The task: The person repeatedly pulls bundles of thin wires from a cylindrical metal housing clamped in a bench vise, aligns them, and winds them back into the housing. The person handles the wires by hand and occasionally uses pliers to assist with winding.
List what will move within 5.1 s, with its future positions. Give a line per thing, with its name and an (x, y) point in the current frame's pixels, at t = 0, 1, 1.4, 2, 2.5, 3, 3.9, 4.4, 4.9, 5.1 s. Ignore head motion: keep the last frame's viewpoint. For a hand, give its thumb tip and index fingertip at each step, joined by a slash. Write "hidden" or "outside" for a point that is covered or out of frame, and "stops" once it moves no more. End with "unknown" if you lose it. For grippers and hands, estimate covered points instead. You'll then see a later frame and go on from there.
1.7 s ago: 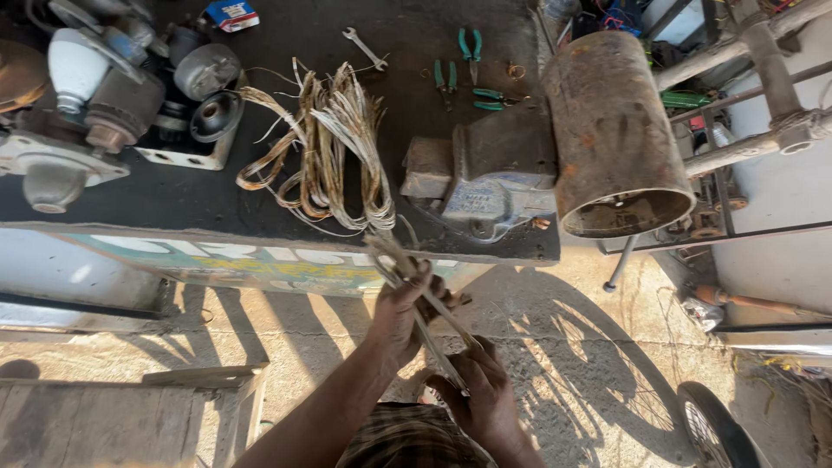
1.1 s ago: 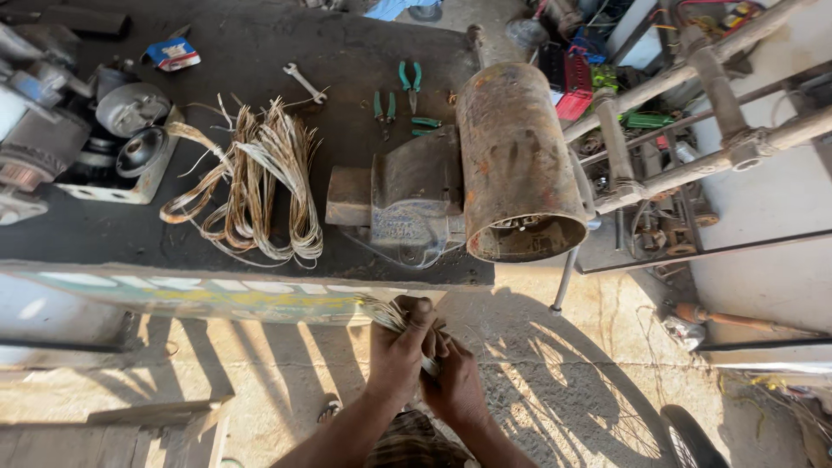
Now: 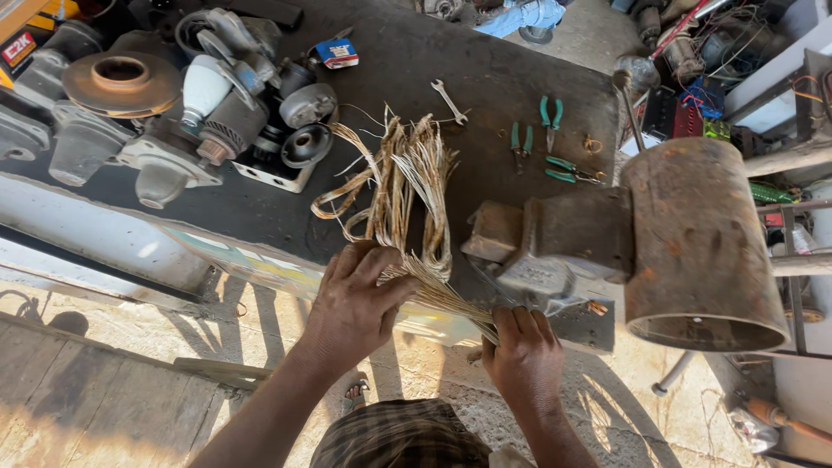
bundle of thin pale wires: (442, 296) (400, 283) (435, 243) (365, 217) (365, 255) (443, 144) stops
left hand: (411, 292)/(413, 285) (359, 213)/(366, 216) (356, 242)/(361, 238) (316, 276)/(326, 270) (256, 312)/(244, 298) (308, 346)/(304, 337) (735, 298)/(708, 285) (654, 242)/(634, 252) (771, 262)/(718, 248) (780, 268)/(733, 261)
right hand: (487, 328)/(501, 317) (424, 311)/(434, 293) (423, 287)/(425, 292) (356, 281)/(359, 282) (375, 351)/(391, 342) (603, 415)/(589, 413) outside/(765, 446) (769, 336)/(758, 326) (746, 262)/(731, 255) (743, 234)/(724, 230)

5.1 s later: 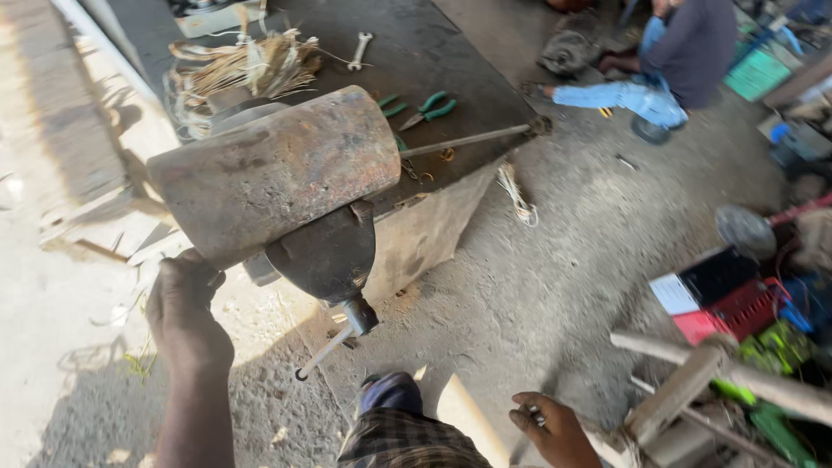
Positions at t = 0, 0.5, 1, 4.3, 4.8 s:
long metal rod with rag-wrapped tip: (455, 142) (455, 142) (423, 145) (379, 99) (379, 99)
left hand: (161, 262)/(197, 254) (156, 298)/(191, 298) (184, 313)/(185, 303) unknown
right hand: (513, 410)/(515, 397) (496, 251)/(499, 238) (442, 169)/(443, 151) (449, 73)/(443, 62) (439, 74)/(434, 75)

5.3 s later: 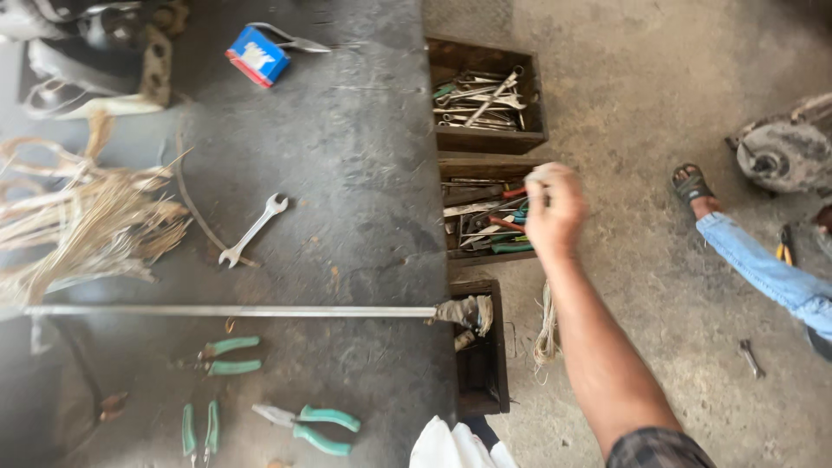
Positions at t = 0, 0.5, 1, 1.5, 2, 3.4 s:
long flat metal file: (545, 195) (384, 452) outside outside outside outside
left hand: outside/(6, 433) outside outside outside outside outside
right hand: (534, 183)/(534, 183) outside/(402, 452) outside outside outside outside

